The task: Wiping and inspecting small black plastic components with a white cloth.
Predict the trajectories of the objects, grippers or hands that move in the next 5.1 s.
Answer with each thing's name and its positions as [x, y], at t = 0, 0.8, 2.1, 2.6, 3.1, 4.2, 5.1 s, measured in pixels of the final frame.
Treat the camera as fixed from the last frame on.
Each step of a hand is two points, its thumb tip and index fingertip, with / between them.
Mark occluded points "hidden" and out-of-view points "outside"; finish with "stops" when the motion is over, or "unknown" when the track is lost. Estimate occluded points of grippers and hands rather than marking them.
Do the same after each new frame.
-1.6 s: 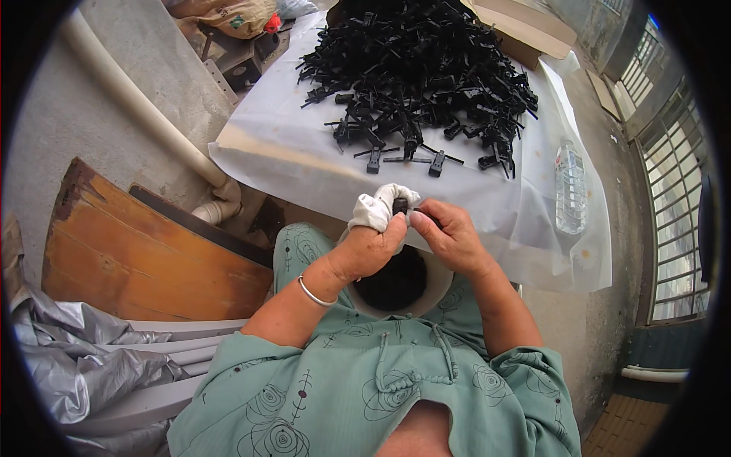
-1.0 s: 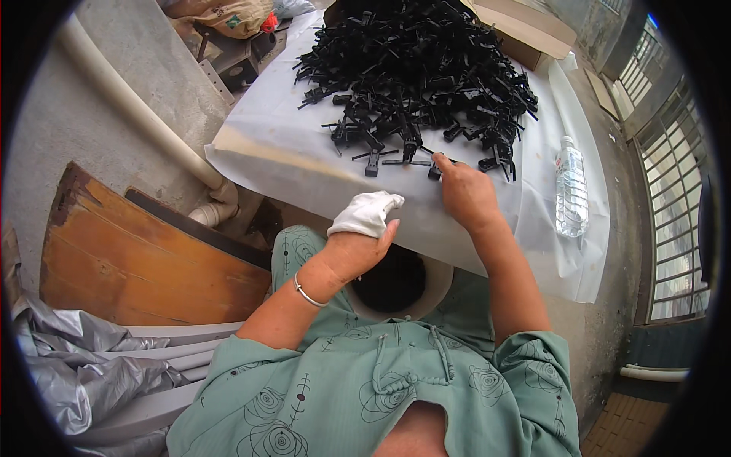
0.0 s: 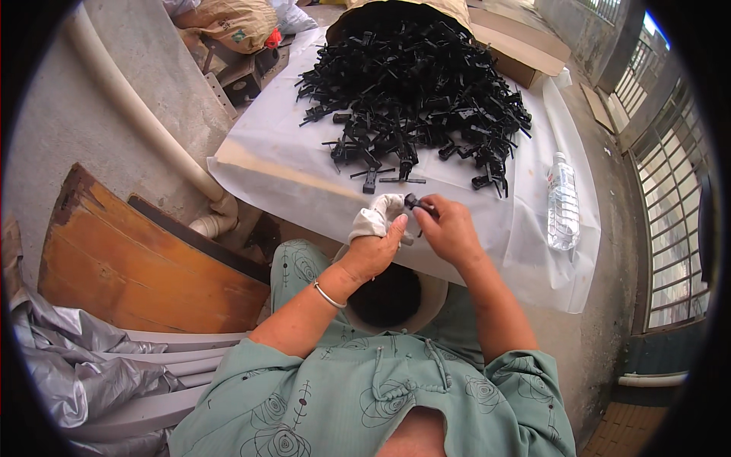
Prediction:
white cloth: [376, 217] [366, 224] [370, 229] [368, 235] [368, 214] [370, 208] [368, 218]
black plastic component: [417, 205] [400, 221] [393, 228] [389, 226] hidden hidden hidden
black plastic component: [404, 169] [404, 169] [404, 169] [404, 169] [409, 172] [396, 202] [393, 209]
left hand: [404, 218]/[401, 204] [400, 231]/[403, 214] [396, 235]/[404, 217] [393, 239]/[397, 223] [396, 217]/[393, 196] [403, 214]/[409, 192] [395, 218]/[400, 197]
right hand: [420, 211]/[424, 206] [410, 215]/[416, 226] [402, 235]/[405, 230] [394, 231]/[397, 244] [426, 190]/[433, 188] [413, 204]/[416, 219] [404, 209]/[404, 229]

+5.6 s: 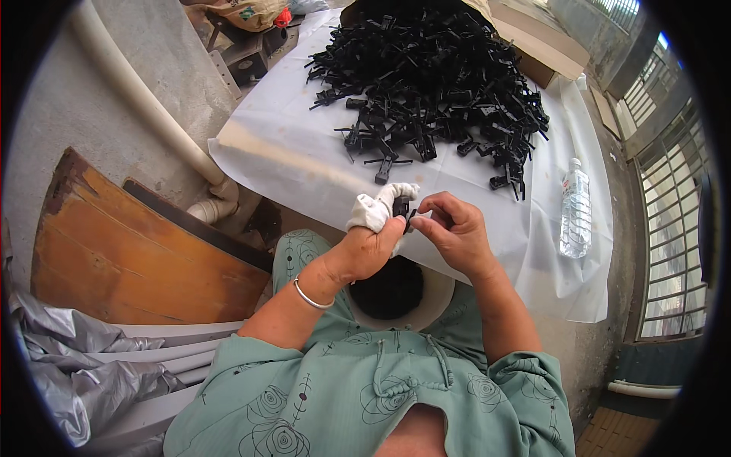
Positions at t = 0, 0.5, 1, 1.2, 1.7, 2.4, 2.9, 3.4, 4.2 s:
white cloth: [376, 208] [374, 216] [348, 210] [345, 205] [377, 211] [364, 204] [369, 206] [370, 212] [361, 221]
black plastic component: [383, 171] [383, 171] [384, 170] [383, 184] [434, 204] [393, 200] [394, 207] [394, 211] hidden
left hand: [402, 216]/[411, 191] [398, 221]/[405, 202] [379, 212]/[380, 195] [382, 201]/[374, 183] [412, 223]/[420, 202] [403, 215]/[399, 188] [395, 217]/[405, 187] [400, 227]/[413, 207] [390, 235]/[396, 212]
right hand: [415, 221]/[420, 216] [400, 212]/[407, 227] [411, 171]/[418, 172] [404, 200]/[411, 209] [418, 197]/[434, 207] [420, 211]/[417, 215] [419, 229]/[421, 222] [411, 213]/[417, 215] [396, 168]/[405, 159]

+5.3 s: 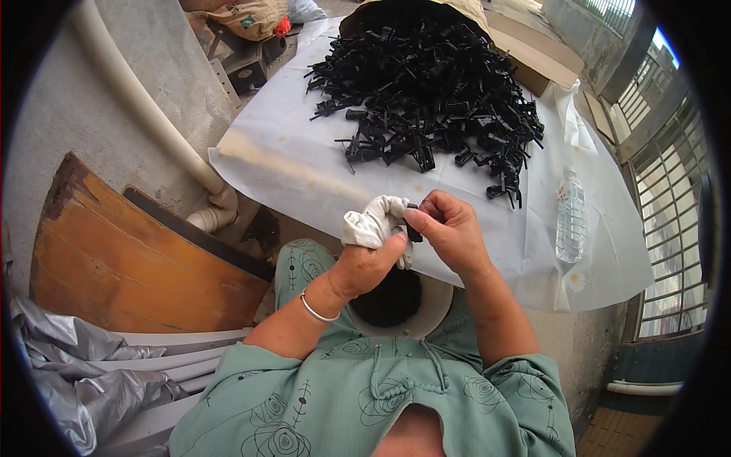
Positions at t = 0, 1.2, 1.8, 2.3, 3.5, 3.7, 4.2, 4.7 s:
white cloth: [373, 223] [374, 214] [378, 220] [378, 228] [398, 210] [407, 208] [396, 214] [382, 240]
black plastic component: [413, 224] [396, 211] [402, 220] [401, 224] hidden hidden hidden hidden
black plastic component: hidden hidden hidden hidden [440, 218] [444, 223] [441, 231] [436, 236]
left hand: [407, 229]/[405, 207] [401, 220]/[406, 197] [406, 228]/[417, 211] [403, 233]/[409, 215] [423, 225]/[434, 198] [430, 221]/[443, 196] [429, 233]/[437, 213] [418, 257]/[425, 230]
right hand: [408, 211]/[422, 221] [421, 238]/[423, 230] [415, 229]/[420, 232] [407, 228]/[413, 237] [441, 227]/[453, 220] [444, 231]/[453, 221] [433, 215]/[430, 215] [420, 235]/[431, 240]

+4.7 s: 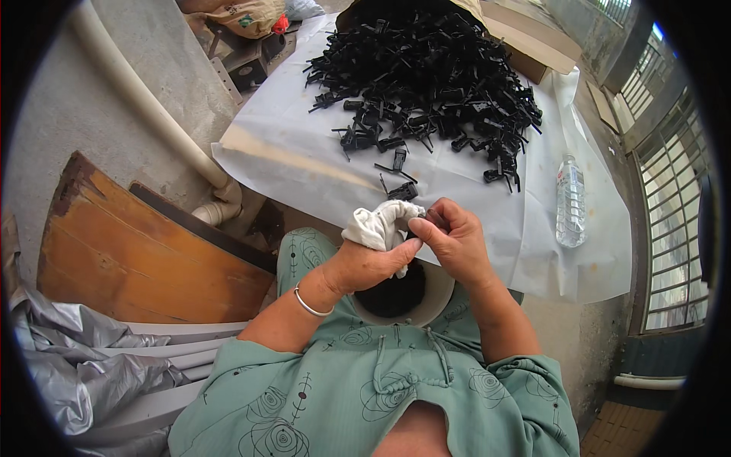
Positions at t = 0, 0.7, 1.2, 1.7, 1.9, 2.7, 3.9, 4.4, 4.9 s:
white cloth: [378, 225] [363, 221] [373, 229] [370, 227] [374, 242] [379, 233] [354, 188] [360, 196] [377, 209]
black plastic component: [432, 221] [390, 220] [397, 227] [391, 226] [398, 238] hidden hidden hidden hidden
black plastic component: [402, 192] [402, 192] [402, 192] [402, 192] [402, 192] [427, 177] [387, 181] [395, 190] [413, 209]
left hand: [415, 241]/[421, 215] [401, 233]/[399, 208] [397, 236]/[409, 211] [396, 240]/[405, 220] [398, 248]/[403, 232] [402, 252]/[412, 239] [390, 189]/[386, 171] [402, 204]/[396, 180] [412, 217]/[413, 197]
right hand: [416, 220]/[428, 225] [410, 234]/[409, 241] [405, 235]/[410, 238] [406, 236]/[410, 246] [399, 241]/[403, 254] [432, 197]/[439, 198] [443, 191]/[455, 179] [401, 243]/[409, 236] [408, 231]/[421, 232]

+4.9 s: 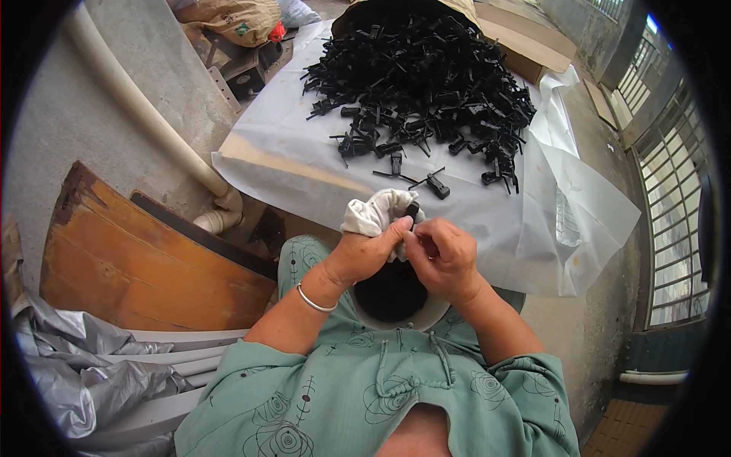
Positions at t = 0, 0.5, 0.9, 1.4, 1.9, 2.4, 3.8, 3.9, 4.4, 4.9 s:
white cloth: [376, 214] [374, 225] [372, 227] [361, 211] [379, 220] [377, 229] [375, 226] [374, 224] [380, 218] [374, 223]
black plastic component: [411, 214] [405, 220] [401, 220] [389, 207] [403, 216] [399, 222] hidden hidden hidden hidden
black plastic component: [437, 186] [437, 186] [437, 186] [437, 186] [437, 186] [437, 186] [405, 217] [405, 218] [406, 217] [397, 218]
left hand: [411, 221]/[412, 202] [407, 229]/[409, 205] [402, 231]/[404, 207] [400, 220]/[396, 193] [405, 229]/[414, 212] [398, 233]/[405, 216] [403, 228]/[406, 203] [402, 227]/[403, 201] [404, 227]/[415, 208] [402, 228]/[404, 208]
right hand: [407, 235]/[420, 236] [414, 221]/[420, 232] [407, 220]/[411, 234] [412, 222]/[413, 230] [413, 222]/[418, 230] [408, 224]/[415, 233] [409, 217]/[406, 234] [411, 218]/[408, 235] [413, 225]/[418, 222] [403, 219]/[408, 228]

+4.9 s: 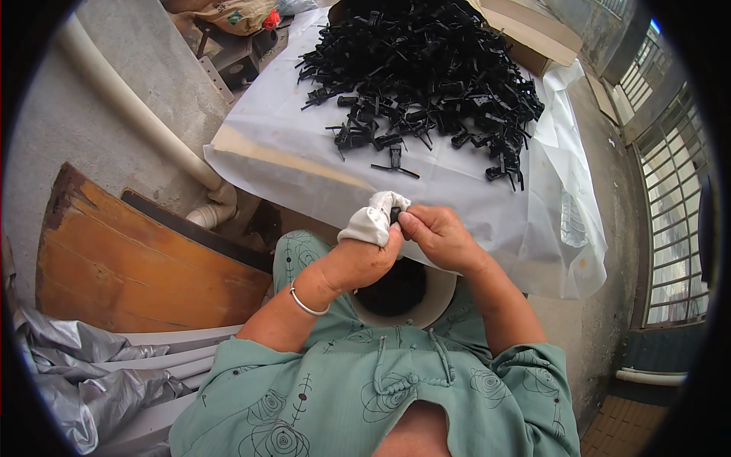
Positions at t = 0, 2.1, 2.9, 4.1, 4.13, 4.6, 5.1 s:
white cloth: [371, 221] [384, 211] [379, 233] [458, 333] [441, 294] [416, 221] [407, 215]
black plastic component: [395, 158] [413, 216] [403, 241] hidden hidden hidden hidden
black plastic component: hidden hidden hidden [466, 160] [469, 158] [456, 229] [450, 214]
left hand: [401, 226]/[403, 205] [411, 216]/[419, 197] [413, 247]/[421, 223] [498, 339]/[519, 322] [475, 303]/[492, 290] [448, 235]/[453, 210] [444, 223]/[449, 203]
right hand: [402, 216]/[407, 225] [427, 221]/[429, 211] [502, 164]/[504, 171] [467, 168]/[476, 157] [470, 169]/[478, 157] [461, 237]/[457, 216] [451, 209]/[464, 213]

